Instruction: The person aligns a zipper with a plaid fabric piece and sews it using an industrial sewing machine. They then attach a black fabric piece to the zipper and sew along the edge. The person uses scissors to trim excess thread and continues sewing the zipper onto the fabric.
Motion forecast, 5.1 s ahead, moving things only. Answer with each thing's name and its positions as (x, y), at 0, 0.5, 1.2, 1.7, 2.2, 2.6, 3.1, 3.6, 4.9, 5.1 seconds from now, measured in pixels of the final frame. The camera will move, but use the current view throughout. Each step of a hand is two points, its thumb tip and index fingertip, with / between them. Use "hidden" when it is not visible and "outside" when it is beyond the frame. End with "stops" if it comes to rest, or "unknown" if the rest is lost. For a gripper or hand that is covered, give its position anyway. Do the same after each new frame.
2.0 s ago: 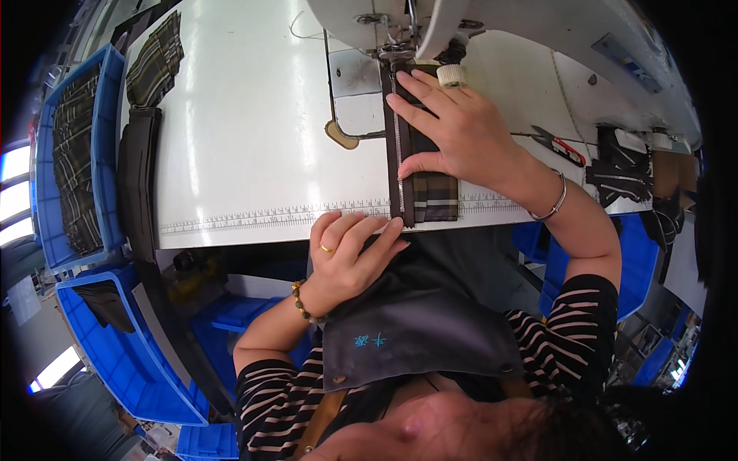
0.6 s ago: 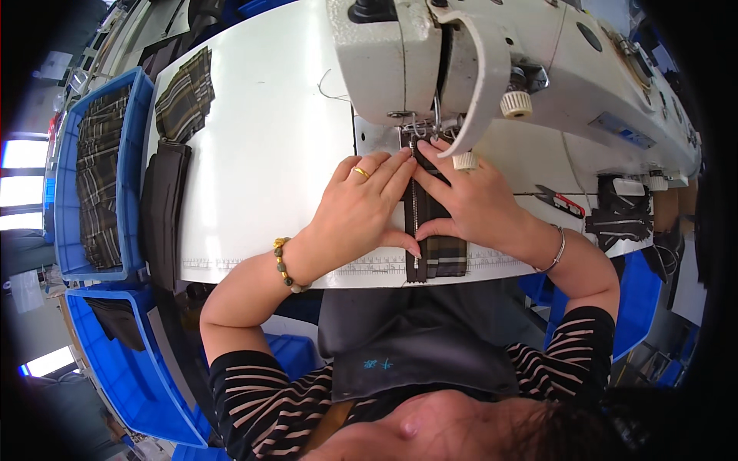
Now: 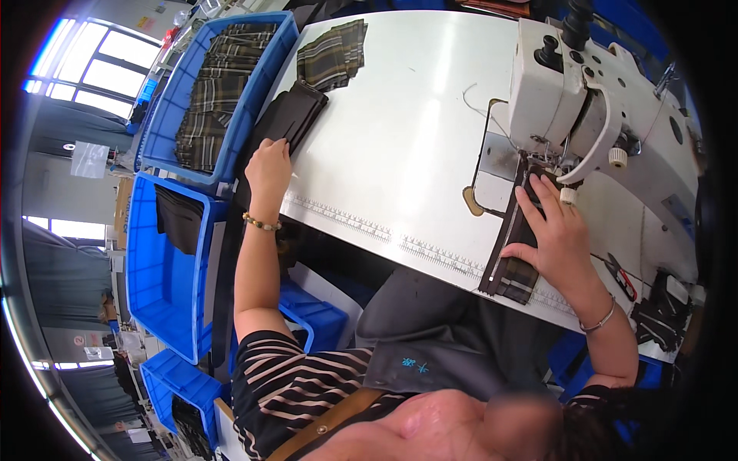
black fabric panel with slit: (280, 129) (320, 172) (474, 244) (473, 239) (471, 228) (478, 215) stops
left hand: (288, 143)/(284, 140) (342, 162)/(347, 125) (503, 220)/(523, 181) (502, 201)/(524, 169) (502, 188)/(514, 164) (505, 172)/(513, 151) (503, 208)/(518, 178) stops
right hand: (506, 254)/(522, 191) (504, 253)/(523, 193) (504, 247)/(528, 211) (512, 249)/(531, 222) (513, 251)/(528, 220) (503, 251)/(524, 204) (510, 251)/(526, 207) stops

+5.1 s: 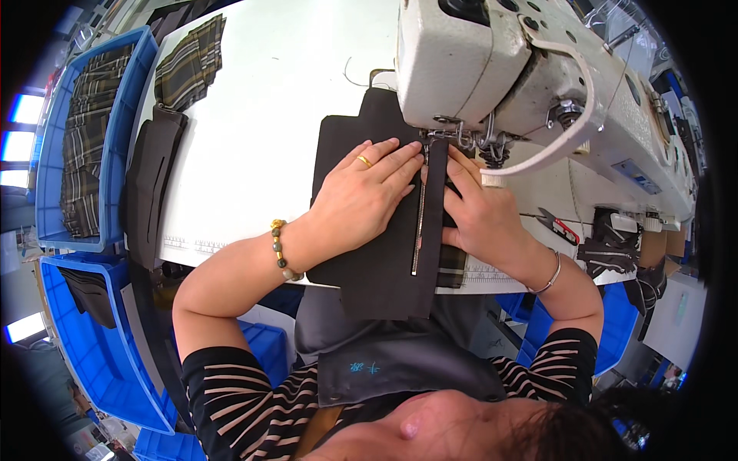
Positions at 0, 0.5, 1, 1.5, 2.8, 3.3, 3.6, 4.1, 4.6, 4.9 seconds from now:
plaid fabric piece with zipper: (447, 221) (449, 208) (452, 225) (454, 225) (451, 233) (451, 230) (460, 212) (465, 203) stops
left hand: (403, 190)/(419, 157) (403, 188)/(420, 156) (407, 191)/(419, 157) (406, 185)/(418, 152) (404, 259)/(415, 150) (417, 235)/(418, 149) (421, 234)/(421, 149) stops
right hand: (431, 229)/(436, 187) (447, 220)/(452, 190) (431, 211)/(434, 166) (427, 204)/(434, 159) (419, 259)/(435, 163) (422, 257)/(438, 167) unknown

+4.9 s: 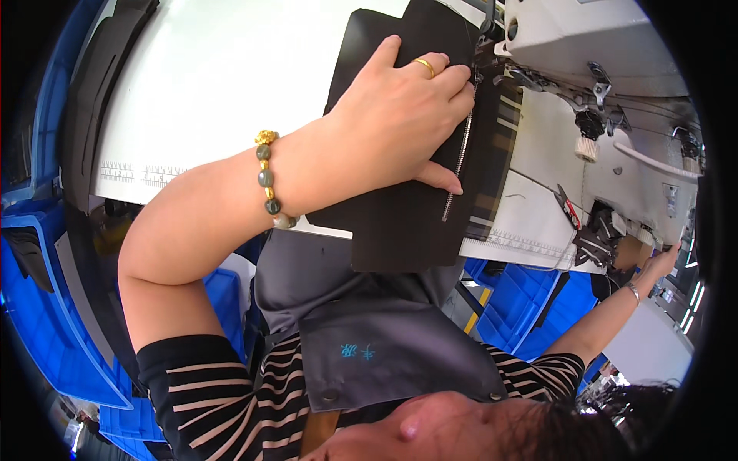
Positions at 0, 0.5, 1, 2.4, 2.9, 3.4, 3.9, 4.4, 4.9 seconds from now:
plaid fabric piece with zipper: (497, 161) (497, 162) (497, 160) (482, 184) (481, 182) (485, 164) (480, 179) (478, 189) (478, 182)
black fabric panel with slit: (409, 136) (409, 136) (409, 135) (407, 128) (408, 126) (408, 125) (407, 127) (408, 123) (410, 115)
left hand: (444, 179)/(465, 91) (447, 178)/(466, 88) (446, 178)/(466, 87) (434, 163)/(457, 85) (431, 161)/(457, 84) (434, 160)/(457, 85) (423, 176)/(448, 110) (425, 178)/(452, 109) (425, 165)/(453, 99)
right hand: (678, 241)/(672, 235) (676, 244)/(671, 236) (675, 241)/(670, 233) (454, 161)/(476, 99) (456, 158)/(479, 101) (561, 100)/(551, 85) (450, 173)/(474, 114) (448, 177)/(470, 110) (449, 165)/(471, 100)

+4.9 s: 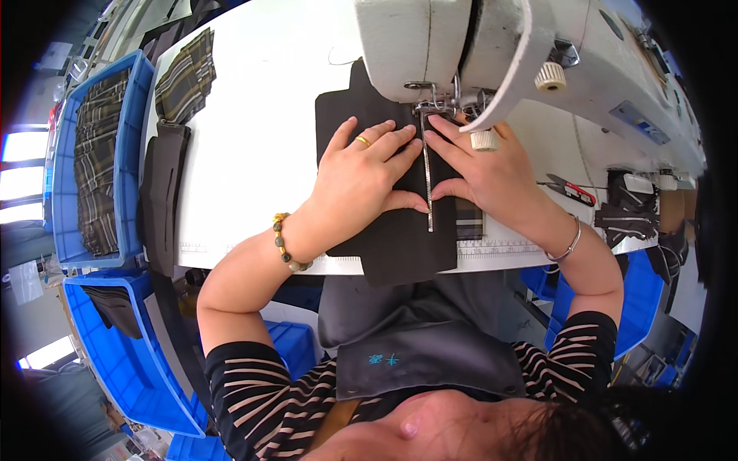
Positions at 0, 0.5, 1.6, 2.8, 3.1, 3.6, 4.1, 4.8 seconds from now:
plaid fabric piece with zipper: (465, 203) (466, 196) hidden hidden hidden hidden hidden (450, 157)
black fabric panel with slit: (389, 168) (389, 166) (389, 157) (385, 133) (384, 132) (383, 117) stops
left hand: (415, 203)/(417, 142) (415, 202)/(417, 138) (414, 222)/(411, 151) (412, 201)/(411, 139) (415, 200)/(414, 142) (413, 192)/(415, 143) (410, 211)/(411, 155) (402, 159)/(406, 139)
right hand: (439, 197)/(433, 136) (436, 192)/(438, 127) (438, 221)/(432, 158) (432, 202)/(431, 155) (434, 205)/(431, 160) (436, 188)/(429, 144) (433, 193)/(427, 149) (438, 195)/(437, 181)

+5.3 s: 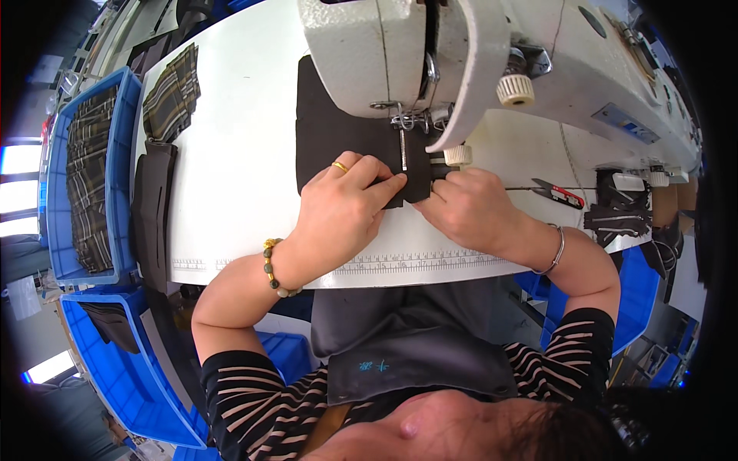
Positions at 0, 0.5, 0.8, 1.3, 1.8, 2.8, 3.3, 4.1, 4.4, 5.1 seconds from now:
plaid fabric piece with zipper: (438, 164) (438, 162) (437, 163) hidden hidden (455, 132) (461, 129) hidden hidden hidden
left hand: (372, 202)/(402, 178) (374, 204)/(400, 180) (380, 205)/(400, 179) (392, 202)/(400, 174) (396, 198)/(399, 163) (392, 182)/(394, 151) (398, 180)/(395, 147) (398, 173)/(399, 143) (398, 171)/(399, 140) (397, 167)/(392, 139)
right hand: (431, 206)/(431, 205) (433, 214)/(436, 215) (432, 216)/(436, 215) (421, 200)/(418, 171) (419, 207)/(412, 171) (423, 194)/(417, 161) (424, 189)/(415, 155) (436, 150)/(435, 142) (426, 177)/(413, 147) (422, 174)/(411, 140)

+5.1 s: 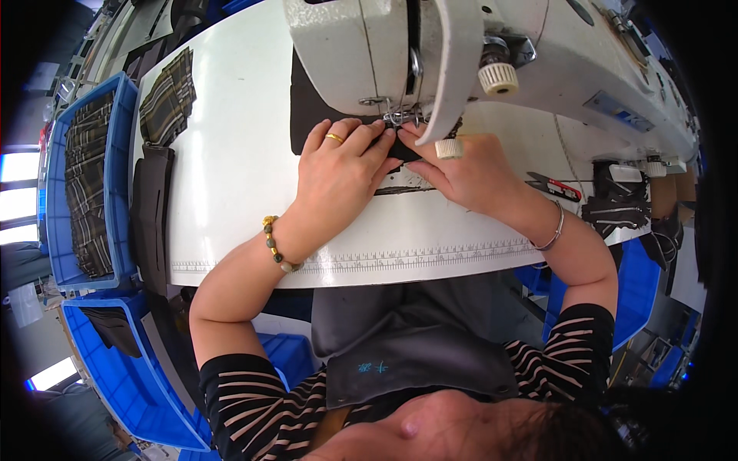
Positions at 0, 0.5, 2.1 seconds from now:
black fabric panel with slit: (349, 115) (349, 114) (450, 108)
left hand: (392, 164)/(386, 137) (392, 160)/(390, 132) (392, 170)/(392, 152)

